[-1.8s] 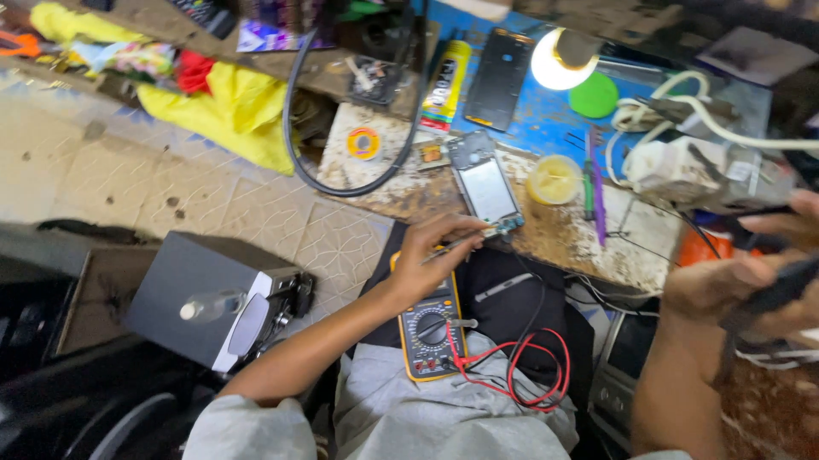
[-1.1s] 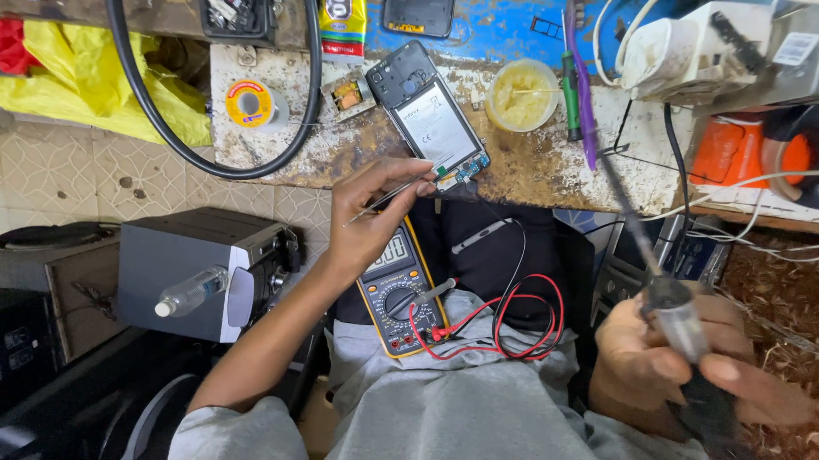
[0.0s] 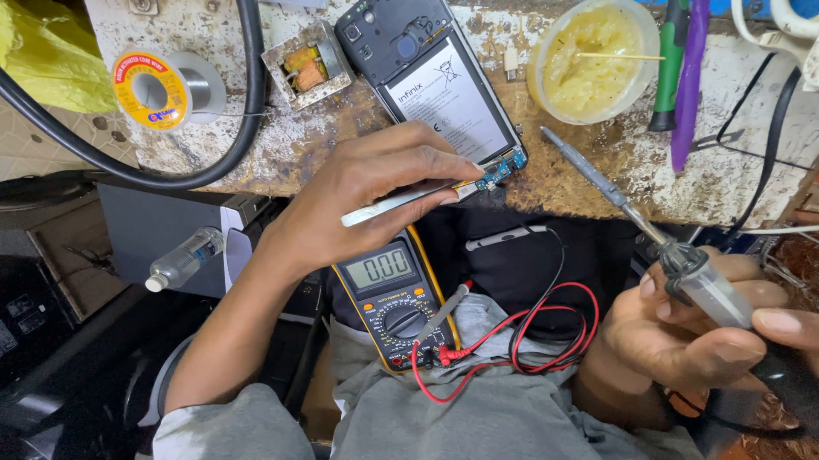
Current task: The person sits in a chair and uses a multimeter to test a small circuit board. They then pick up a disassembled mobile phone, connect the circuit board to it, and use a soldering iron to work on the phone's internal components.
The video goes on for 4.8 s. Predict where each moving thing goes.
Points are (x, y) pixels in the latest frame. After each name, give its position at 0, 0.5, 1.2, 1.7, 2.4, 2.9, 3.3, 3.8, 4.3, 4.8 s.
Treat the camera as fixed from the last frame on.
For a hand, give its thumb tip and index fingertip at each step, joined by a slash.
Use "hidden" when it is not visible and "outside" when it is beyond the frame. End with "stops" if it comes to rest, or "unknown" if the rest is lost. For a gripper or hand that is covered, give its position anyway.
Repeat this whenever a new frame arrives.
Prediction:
soldering iron: (697, 279) (701, 280) (699, 279) (699, 276) (696, 277) (698, 277) (666, 282) (650, 266) (667, 265) (676, 268)
metal tweezers: (401, 199) (403, 205) (401, 205) (404, 209) (397, 203) (393, 199) (410, 160) (390, 160) (465, 146) (483, 137)
small blue circuit board: (495, 172) (499, 171) (501, 170) (502, 171) (501, 173) (500, 174) (508, 176) (508, 176) (522, 168) (527, 169)
left hand: (455, 197)/(481, 179) (448, 195)/(481, 182) (451, 197)/(480, 187) (451, 200)/(480, 190) (438, 189)/(469, 185) (442, 198)/(465, 181) (466, 165)/(485, 155) (455, 175)/(470, 161) (502, 174)/(501, 154) (517, 170)/(513, 147)
right hand: (752, 339)/(685, 318) (752, 337)/(681, 317) (748, 330)/(677, 321) (753, 331)/(683, 328) (748, 320)/(689, 324) (754, 318)/(695, 321) (668, 335)/(709, 311) (625, 311)/(675, 296) (667, 313)/(703, 291) (678, 321)/(714, 292)

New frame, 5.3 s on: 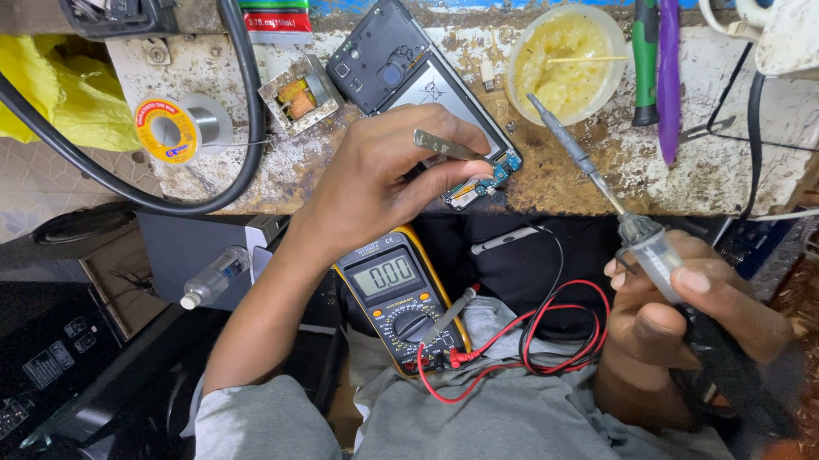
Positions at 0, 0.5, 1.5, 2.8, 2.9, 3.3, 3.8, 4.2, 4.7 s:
soldering iron: (655, 257) (655, 258) (653, 258) (658, 264) (658, 265) (656, 265) (656, 266) (672, 298) (615, 299)
metal tweezers: (454, 151) (446, 150) (445, 154) (432, 159) (431, 157) (433, 158) (435, 161) (430, 163) (426, 166)
opened mobile phone: (425, 101) (424, 101) (423, 102) (423, 101) (423, 101) (422, 102) (421, 104) (416, 105) (404, 109)
small blue circuit board: (494, 176) (489, 180) (489, 181) (489, 182) (488, 182) (488, 183) (488, 183) (482, 183) (467, 185)
left hand: (486, 173)/(483, 158) (478, 178)/(476, 161) (478, 177)/(478, 162) (468, 184)/(469, 165) (468, 185)/(469, 166) (471, 185)/(472, 165) (471, 183)/(472, 166) (466, 185)/(470, 167) (457, 188)/(463, 172)
right hand: (664, 311)/(699, 278) (663, 318)/(689, 282) (664, 319)/(695, 283) (672, 319)/(698, 287) (671, 324)/(697, 290) (667, 320)/(696, 289) (666, 317)/(697, 286) (689, 325)/(623, 287) (612, 319)/(662, 313)

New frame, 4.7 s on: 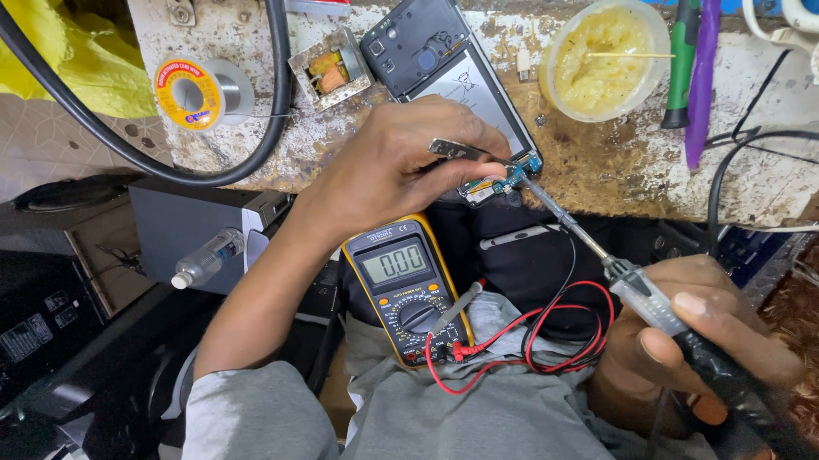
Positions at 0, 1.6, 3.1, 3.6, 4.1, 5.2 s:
soldering iron: (646, 299) (641, 315) (611, 297) (606, 297) (605, 297) (623, 303)
right hand: (644, 319)/(693, 316) (670, 336)/(680, 331) (640, 325)/(663, 320) (635, 327)/(656, 325) (634, 329)/(657, 328) (661, 334)/(677, 331)

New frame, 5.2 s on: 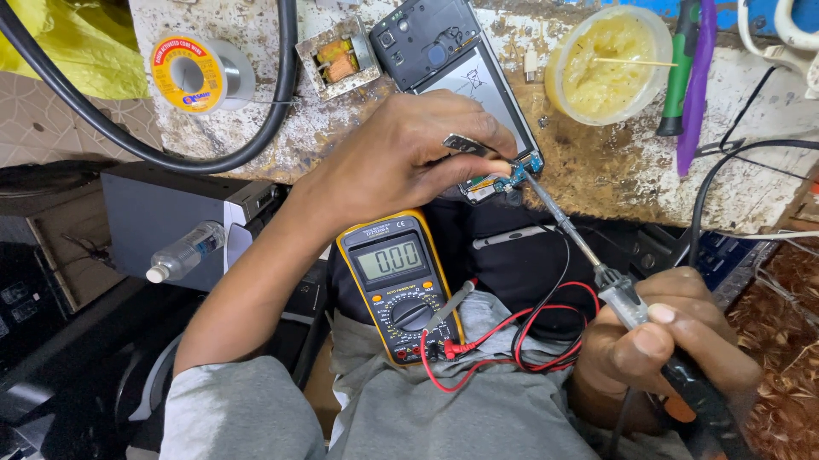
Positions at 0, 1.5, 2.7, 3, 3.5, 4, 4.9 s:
soldering iron: (626, 303) (673, 316) (670, 314) (673, 312) (674, 310) (684, 314) (680, 309)
metal tweezers: (480, 151) (476, 94) (476, 98) (474, 108) (482, 121) (479, 110) (477, 109)
opened mobile phone: (456, 89) (477, 81) stops
small blue circuit board: (514, 175) (543, 161) (542, 161) stops
left hand: (505, 174)/(512, 157) (515, 113)/(527, 118) (516, 113)/(520, 123) (513, 124)/(517, 142) (516, 137)/(519, 170) (518, 129)/(516, 159) (514, 128)/(514, 153)
right hand: (664, 332)/(676, 330) (728, 349)/(695, 344) (723, 343)/(697, 344) (730, 348)/(696, 343) (731, 346)/(698, 341) (735, 346)/(710, 341) (735, 340)/(710, 345)

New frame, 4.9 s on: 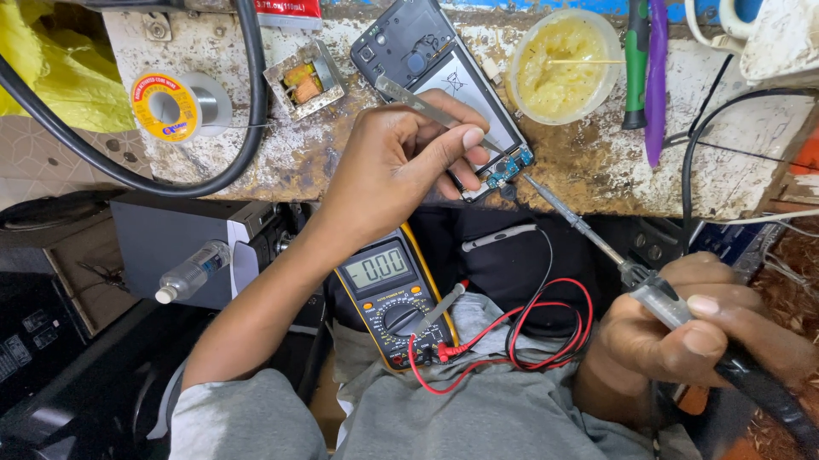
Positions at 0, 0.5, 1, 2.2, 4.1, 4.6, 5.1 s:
soldering iron: (659, 299) (660, 300) (657, 299) (656, 298) hidden (759, 456) (779, 415)
metal tweezers: (440, 118) (440, 116) (441, 117) (443, 116) outside hidden hidden
opened mobile phone: (443, 92) (444, 92) (443, 91) (441, 93) (413, 164) stops
small blue circuit board: (507, 169) (506, 169) (507, 168) (506, 170) (488, 183) stops
left hand: (476, 133)/(482, 157) (477, 131)/(482, 153) (477, 132)/(484, 155) (478, 131)/(484, 151) outside outside outside

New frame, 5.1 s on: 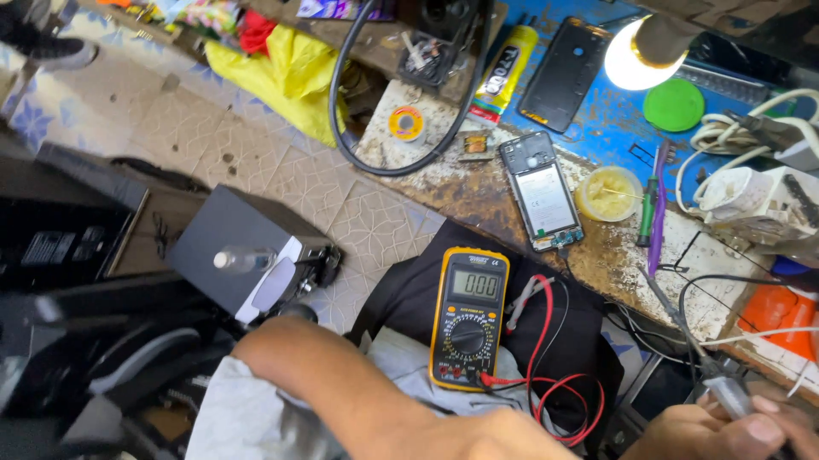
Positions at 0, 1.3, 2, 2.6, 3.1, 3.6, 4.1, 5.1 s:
soldering iron: (729, 396) (652, 362) (663, 357) (661, 357) (661, 357) (646, 341) (633, 330) (637, 330)
metal tweezers: hidden (519, 189) (561, 188) stops
opened mobile phone: (541, 192) (561, 183) (563, 180) (561, 181) (558, 183) (558, 181) (556, 180) (562, 176)
left hand: outside (552, 197)/(544, 204) (581, 189)/(574, 208) (579, 191)/(573, 207) (576, 190)/(571, 208) stops
right hand: (771, 434)/(757, 404) (678, 375)/(673, 374) (691, 368)/(684, 370) (689, 367)/(685, 372) (688, 367)/(681, 370) (661, 348)/(665, 349) (643, 335)/(652, 337) (651, 334)/(661, 340)

